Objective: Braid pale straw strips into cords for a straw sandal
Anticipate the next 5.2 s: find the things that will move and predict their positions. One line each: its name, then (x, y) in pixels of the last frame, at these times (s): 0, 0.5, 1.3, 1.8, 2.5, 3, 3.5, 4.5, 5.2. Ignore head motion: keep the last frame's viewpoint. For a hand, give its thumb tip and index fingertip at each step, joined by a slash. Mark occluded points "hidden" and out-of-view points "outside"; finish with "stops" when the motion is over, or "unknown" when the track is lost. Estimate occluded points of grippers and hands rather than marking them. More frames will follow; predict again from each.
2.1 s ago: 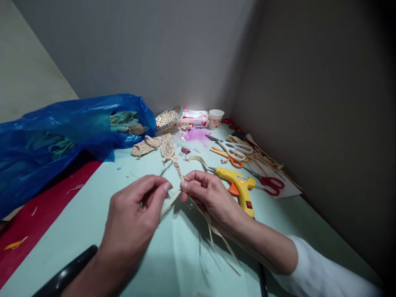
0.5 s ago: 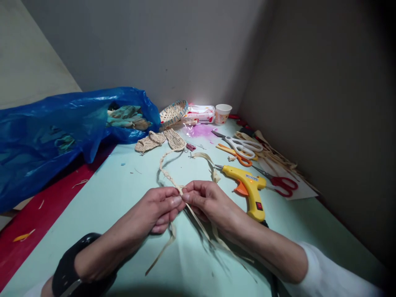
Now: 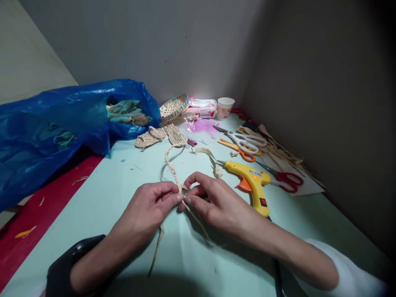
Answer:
braided pale straw cord: (176, 179) (170, 176) (169, 173) (168, 171) stops
bundle of pale straw strips: (280, 151) (280, 151) (280, 151) (280, 151) (266, 136) (287, 139) (330, 115) (240, 140) (242, 132)
left hand: (185, 193)/(180, 206) (184, 186)/(179, 194) (186, 188)/(176, 194) unknown
right hand: (187, 196)/(185, 193) (182, 211)/(178, 215) (182, 193)/(180, 188) (206, 173)/(201, 169) (276, 148)/(274, 148) (313, 110)/(295, 116) outside (247, 142)/(242, 142) (253, 140)/(245, 126)

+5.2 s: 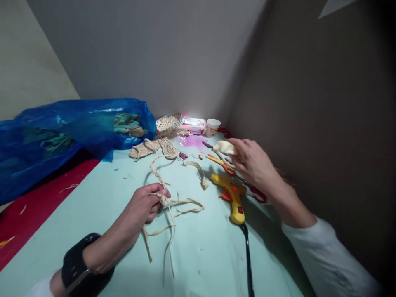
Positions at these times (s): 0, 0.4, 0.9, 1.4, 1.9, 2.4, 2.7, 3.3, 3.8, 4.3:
braided pale straw cord: (160, 181) (160, 180) (161, 177) (161, 180) (154, 176) (149, 174) stops
loose pale straw strip: (189, 204) (183, 202) (185, 196) (177, 208) (193, 216) (197, 188) (208, 197) (211, 212) (193, 209) (200, 194)
bundle of pale straw strips: (224, 151) (216, 161) stops
left hand: (170, 192)/(166, 198) (171, 192)/(167, 197) (172, 187)/(166, 197) (174, 189)/(170, 198) (167, 184)/(160, 192) (161, 181)/(153, 189) (162, 182)/(153, 187) (161, 182)/(155, 187) (162, 182)/(155, 189) (164, 183)/(156, 190)
right hand: (233, 158)/(227, 146) (193, 206)/(194, 204) (190, 202)/(189, 201) (188, 211)/(182, 210) (212, 228)/(208, 247) (214, 204)/(214, 207) (238, 204)/(234, 208) (245, 231)/(248, 241) (193, 204)/(191, 202) (208, 199)/(217, 217)

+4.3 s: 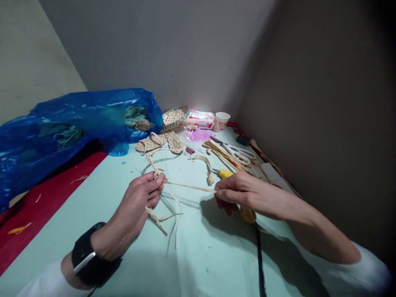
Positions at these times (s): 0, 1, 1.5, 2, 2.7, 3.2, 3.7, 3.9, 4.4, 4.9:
braided pale straw cord: (154, 167) (156, 169) (155, 169) (163, 171) (163, 169) (163, 170) (163, 170) (169, 171) (175, 173) (174, 174)
loose pale straw strip: (209, 191) (206, 178) (190, 199) (197, 206) (209, 195) (223, 193) (245, 209) (227, 216) (217, 229) (196, 228)
left hand: (171, 178)/(162, 184) (165, 175)/(158, 186) (167, 175)/(161, 186) (177, 182)/(168, 192) (176, 180)/(172, 189) (175, 180)/(171, 188) (175, 180)/(177, 187) (179, 183)/(182, 187) (185, 182)/(183, 182) (186, 182)/(179, 188)
right hand: (217, 196)/(227, 215) (220, 177)/(229, 183) (248, 208)/(248, 223) (279, 246)/(263, 237) (226, 198)/(221, 204) (244, 207)/(230, 206) (220, 175)/(218, 183) (191, 181)/(200, 194) (190, 190)/(194, 204) (185, 193)/(191, 208)

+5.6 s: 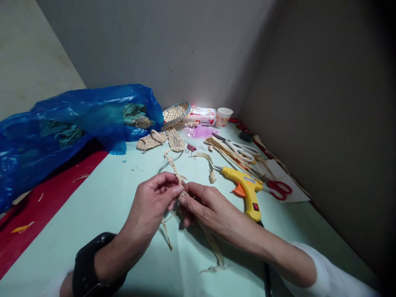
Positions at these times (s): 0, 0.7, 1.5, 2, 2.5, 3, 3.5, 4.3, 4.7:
braided pale straw cord: (176, 173) (173, 173) (174, 175) (184, 169) (188, 168) (171, 171) (169, 170) (172, 169) (167, 167)
left hand: (187, 184)/(181, 186) (182, 182)/(175, 183) (172, 182)/(176, 179) (182, 192)/(185, 191) (193, 206)/(193, 211) (180, 175)/(179, 189) (180, 176)/(185, 181) (180, 181)/(180, 188) (177, 177)/(176, 184)
right hand: (182, 195)/(180, 208) (181, 184)/(182, 194) (180, 185)/(178, 193) (189, 175)/(185, 185) (192, 174)/(191, 183) (178, 184)/(179, 201) (181, 184)/(174, 194) (180, 201)/(178, 206) (173, 201)/(178, 202)

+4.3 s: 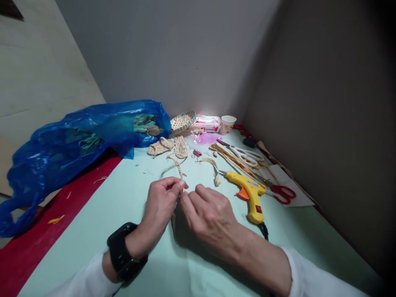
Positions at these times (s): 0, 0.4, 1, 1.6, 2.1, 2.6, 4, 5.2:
braided pale straw cord: (180, 172) (176, 169) (182, 172) (187, 171) (189, 174) (193, 171) (181, 174) (191, 171)
left hand: (187, 182)/(187, 188) (184, 178)/(184, 185) (189, 178)/(184, 185) (186, 181)/(188, 187) (183, 179)/(184, 184) (196, 202)/(201, 207) (189, 182)/(194, 184) (199, 197)/(199, 210)
right hand: (188, 199)/(186, 204) (182, 199)/(186, 200) (183, 190)/(181, 194) (188, 189)/(190, 204) (192, 184)/(197, 205) (196, 181)/(189, 190) (189, 188)/(185, 188) (195, 177)/(196, 182)

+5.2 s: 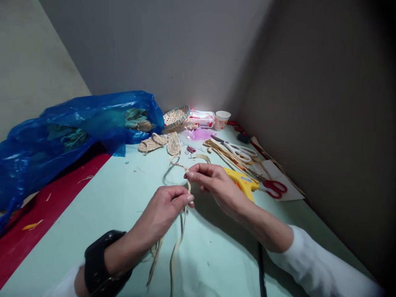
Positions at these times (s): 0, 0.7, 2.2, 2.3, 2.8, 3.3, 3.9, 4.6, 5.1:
braided pale straw cord: (184, 168) (190, 164) (186, 168) (187, 167) (188, 167) (185, 167) (192, 161) (175, 170) (174, 174)
left hand: (193, 195)/(193, 208) (188, 184)/(186, 199) (176, 182)/(180, 188) (180, 188)/(181, 194) (183, 202)/(191, 204) (183, 181)/(184, 180) (173, 180)/(178, 176) (183, 176)/(183, 187) (185, 183)/(177, 191)
right hand: (188, 174)/(189, 180) (195, 165)/(197, 172) (187, 177)/(188, 185) (188, 176)/(188, 185) (186, 175)/(189, 181) (188, 174)/(192, 180) (195, 169)/(199, 175) (183, 189)/(179, 187) (182, 189)/(183, 188)

